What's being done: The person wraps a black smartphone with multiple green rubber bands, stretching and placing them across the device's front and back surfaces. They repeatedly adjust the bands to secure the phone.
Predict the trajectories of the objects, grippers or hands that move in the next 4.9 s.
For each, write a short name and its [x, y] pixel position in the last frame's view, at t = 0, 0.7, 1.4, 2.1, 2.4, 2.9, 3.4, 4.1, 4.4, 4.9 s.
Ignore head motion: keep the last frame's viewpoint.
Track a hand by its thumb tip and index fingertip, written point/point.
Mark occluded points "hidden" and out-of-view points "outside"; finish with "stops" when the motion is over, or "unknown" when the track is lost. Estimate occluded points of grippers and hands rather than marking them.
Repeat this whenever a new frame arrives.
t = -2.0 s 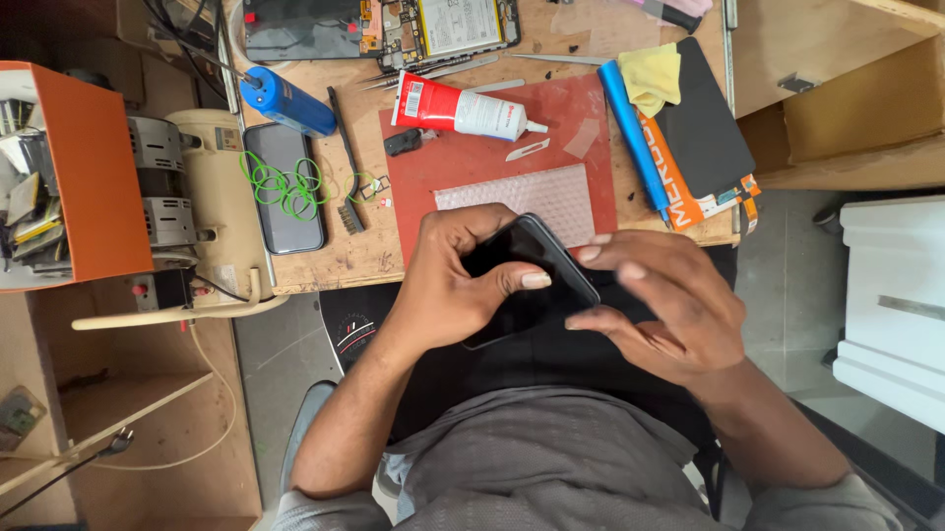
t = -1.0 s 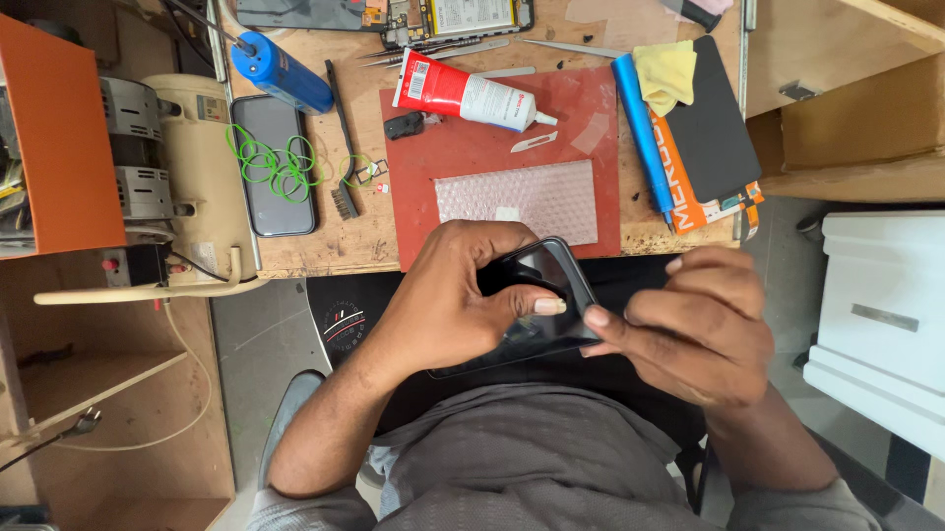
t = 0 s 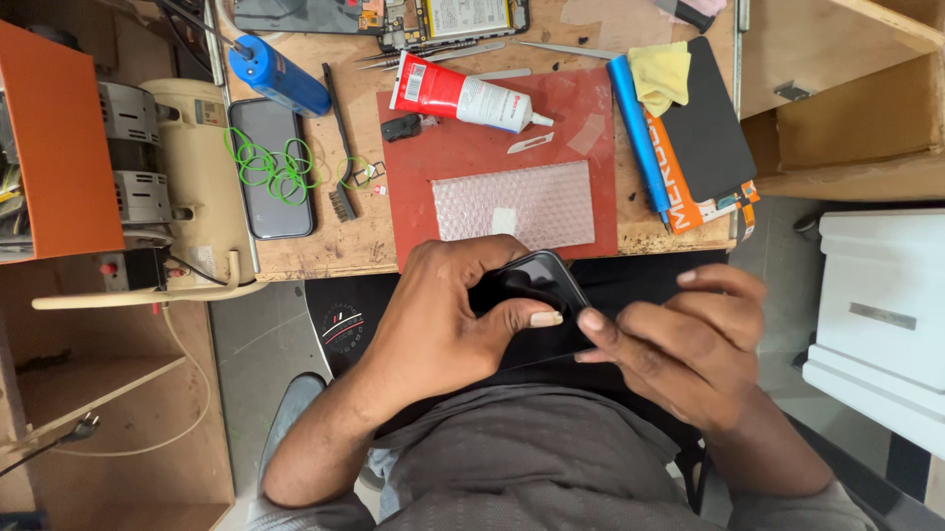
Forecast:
black smartphone: [529, 317] [534, 335] [522, 346] [510, 378] [510, 391] [501, 363] [498, 358] [504, 366] [507, 370] [514, 341]
left hand: [549, 317]/[535, 291] [554, 333]/[541, 302] [560, 349]/[558, 309] [559, 390]/[547, 347] [554, 404]/[549, 365] [549, 369]/[538, 331] [542, 359]/[536, 322] [548, 366]/[544, 332] [549, 374]/[539, 337] [553, 343]/[540, 305]
right hand: [574, 349]/[588, 326] [590, 380]/[595, 368] [584, 389]/[588, 347] [577, 433]/[569, 425] [591, 349]/[580, 339] [626, 416]/[650, 368] [555, 393]/[567, 373] [563, 395]/[584, 396] [575, 418]/[583, 404] [606, 459]/[585, 427]

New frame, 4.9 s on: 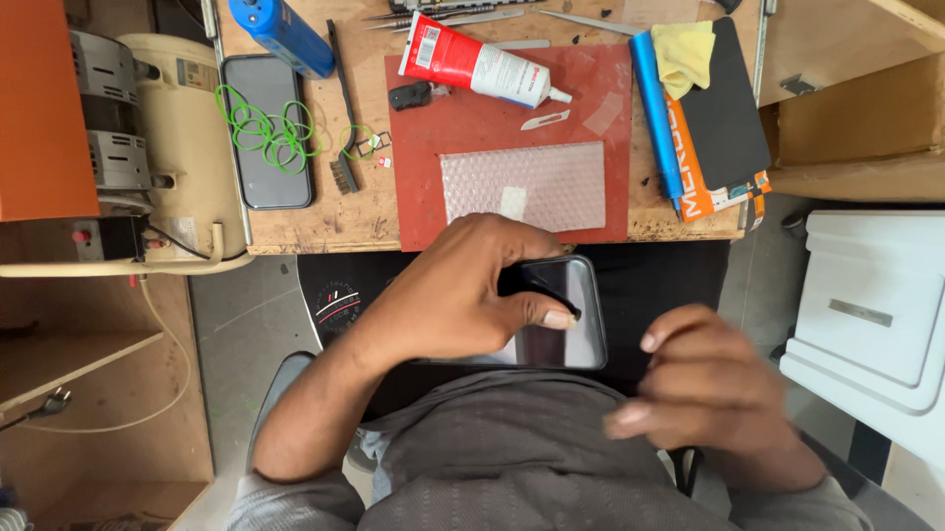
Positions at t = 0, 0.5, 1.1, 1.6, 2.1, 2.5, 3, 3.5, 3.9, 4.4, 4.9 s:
black smartphone: [529, 322] [583, 276] [580, 264] [567, 250] [465, 298] [422, 313] [386, 296] [373, 300] [341, 331] [424, 298] [364, 286]
green rubber band: [359, 140] [359, 140] [359, 140] [359, 140] [359, 140] [359, 140] [378, 132] [421, 252] [524, 253] [472, 323] [481, 308]
left hand: [570, 325]/[557, 286] [595, 278]/[574, 264] [582, 265]/[548, 246] [577, 246]/[538, 229] [478, 281]/[459, 276] [433, 289]/[421, 288] [392, 268]/[385, 266] [365, 264]/[370, 258] [327, 338]/[358, 319] [424, 298]/[409, 267] [354, 280]/[373, 260]
right hand: [621, 444]/[603, 411] [634, 287]/[630, 258] [645, 269]/[633, 243] [623, 249]/[623, 224] [620, 192]/[621, 169] [386, 154]/[381, 139] [387, 124]/[373, 112] [414, 260]/[413, 250] [671, 268]/[581, 243] [544, 457]/[486, 355] [782, 383]/[722, 386]

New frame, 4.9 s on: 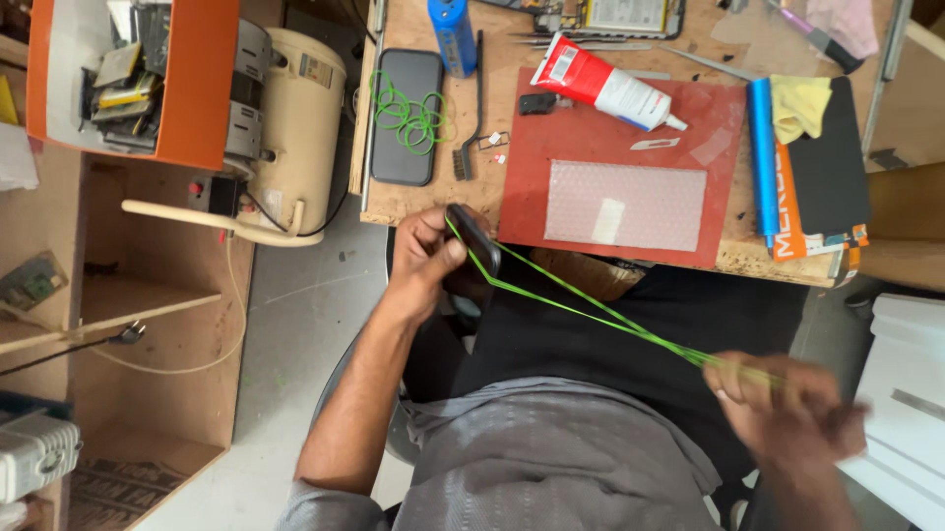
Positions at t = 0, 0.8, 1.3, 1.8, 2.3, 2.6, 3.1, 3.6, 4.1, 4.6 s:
black smartphone: [470, 258] [582, 332] [548, 311] [556, 306] [540, 311] [548, 311] [586, 338] [559, 324] [551, 338] [551, 338]
green rubber band: [569, 299] [594, 312] [565, 311] [577, 311] [572, 314] [584, 326] [594, 341] [569, 314] [570, 311] [570, 301]
left hand: [466, 250]/[479, 237] [578, 339]/[566, 313] [558, 301]/[550, 293] [559, 297]/[554, 286] [542, 291]/[537, 279] [547, 298]/[541, 284] [585, 344]/[588, 320] [567, 306]/[555, 294] [566, 303]/[560, 300] [569, 301]/[562, 304]
right hand: [877, 407]/[802, 411] [690, 328]/[592, 272] [594, 365]/[610, 364] [615, 331]/[629, 325] [643, 339]/[666, 352] [754, 319]/[719, 347] [705, 341]/[600, 292] [603, 349]/[591, 335] [615, 327]/[625, 316] [605, 321]/[620, 315]

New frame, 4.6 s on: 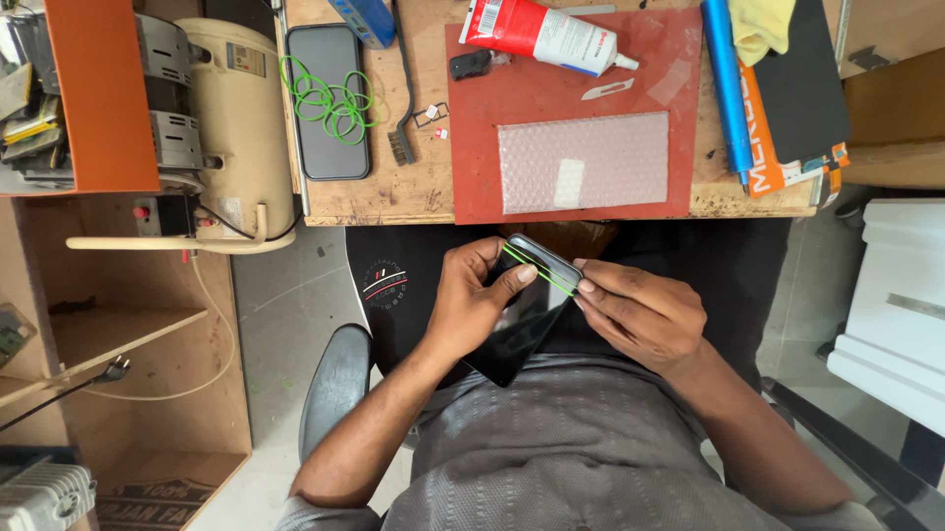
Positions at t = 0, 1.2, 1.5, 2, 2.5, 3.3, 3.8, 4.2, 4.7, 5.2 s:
black smartphone: [520, 313] [527, 304] [529, 306] [531, 308] [535, 317] [534, 313] [539, 306] [538, 264] [589, 294] [578, 306]
green rubber band: [539, 268] [517, 245] [523, 254] [522, 249] [511, 239] [505, 229] [506, 223] [472, 220] [494, 303] hidden
left hand: [536, 269]/[529, 273] [477, 269]/[519, 218] [476, 276]/[525, 240] [483, 286]/[524, 221] [483, 303]/[514, 219] [475, 271]/[508, 217] [472, 254]/[509, 211] [430, 256]/[453, 171] [536, 318]/[538, 288] [529, 311]/[536, 285]
right hand: [572, 286]/[585, 278] [549, 336]/[533, 301] [552, 343]/[543, 320] [554, 347]/[540, 324] [563, 343]/[534, 322] [568, 334]/[538, 320] [569, 321]/[536, 309] [577, 319]/[574, 275] [644, 305]/[655, 270] [631, 307]/[637, 280]

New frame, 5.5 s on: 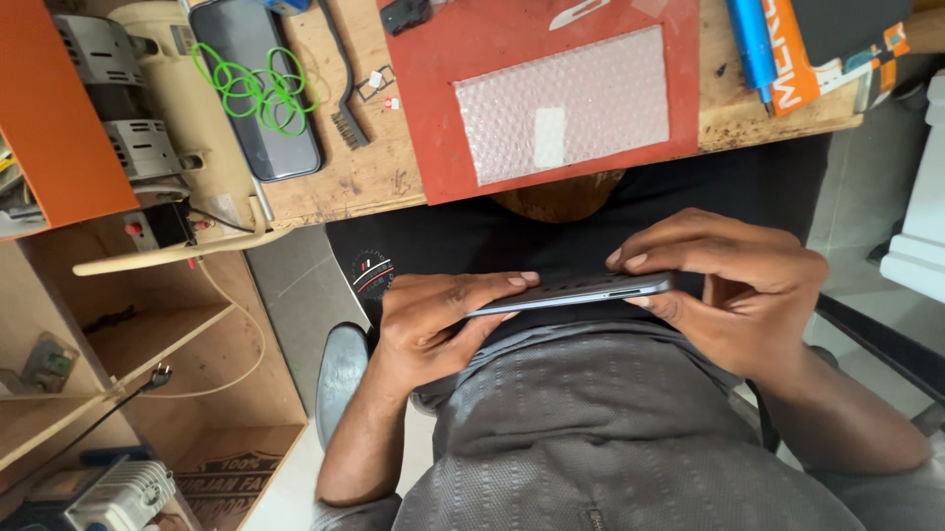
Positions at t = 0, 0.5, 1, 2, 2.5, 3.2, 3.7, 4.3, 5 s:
black smartphone: [564, 294] [575, 292] [570, 293] [491, 331] [430, 296] [340, 271] [329, 266] [328, 268] [353, 235]
green rubber band: hidden hidden hidden [379, 389] [338, 360] [333, 346] [330, 337] [338, 335] [269, 318]
green rubber band: hidden hidden hidden hidden hidden hidden [310, 116] [280, 111] [361, 183]
left hand: [515, 305]/[517, 277] [530, 309]/[533, 279] [526, 313]/[528, 284] [423, 387]/[421, 342] [366, 368]/[361, 319] [340, 275]/[330, 259] [326, 261]/[308, 241] [324, 250]/[313, 237] [372, 217]/[325, 179]
right hand: [635, 293]/[639, 257] [550, 317]/[623, 249] [654, 276]/[637, 232] [551, 310]/[562, 266] [496, 273]/[500, 233] [281, 130]/[277, 115] [295, 92]/[298, 82] [302, 100]/[277, 96] [395, 171]/[374, 161]

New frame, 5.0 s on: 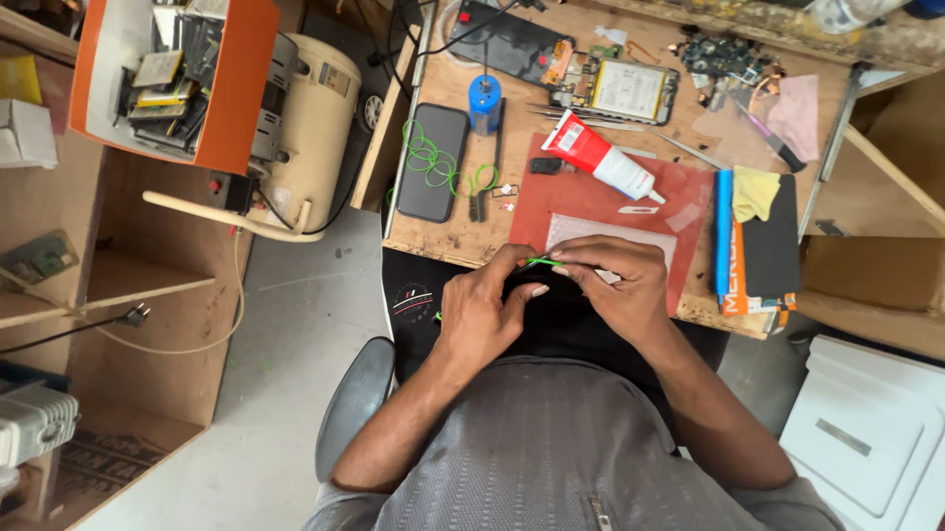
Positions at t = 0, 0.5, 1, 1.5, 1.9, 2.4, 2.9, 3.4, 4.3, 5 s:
black smartphone: [524, 288] [483, 264] [589, 333] [570, 313] [567, 312] [555, 305] [608, 342] [603, 334] [600, 332] [578, 319]
green rubber band: [439, 316] [465, 322] [545, 360] [469, 317] [515, 360] [518, 353] [568, 361] [495, 308] [489, 345] [509, 368]
green rubber band: [543, 261] [582, 292] [597, 328] [589, 294] [590, 293] [605, 310] [613, 343] [613, 329] [610, 319] [599, 309]
left hand: [539, 282]/[529, 251] [483, 235]/[475, 212] [589, 328]/[593, 295] [576, 302]/[572, 280] [578, 290]/[572, 266] [560, 272]/[558, 251] [606, 335]/[609, 304] [605, 332]/[610, 308] [597, 332]/[595, 315] [588, 306]/[581, 272]
right hand: [564, 262]/[559, 253] [738, 405]/[737, 398] [715, 313]/[619, 280] [591, 369]/[595, 323] [612, 329]/[629, 345] [705, 385]/[711, 404] [714, 341]/[657, 308] [629, 353]/[620, 302] [613, 324]/[618, 301] [619, 339]/[627, 329]

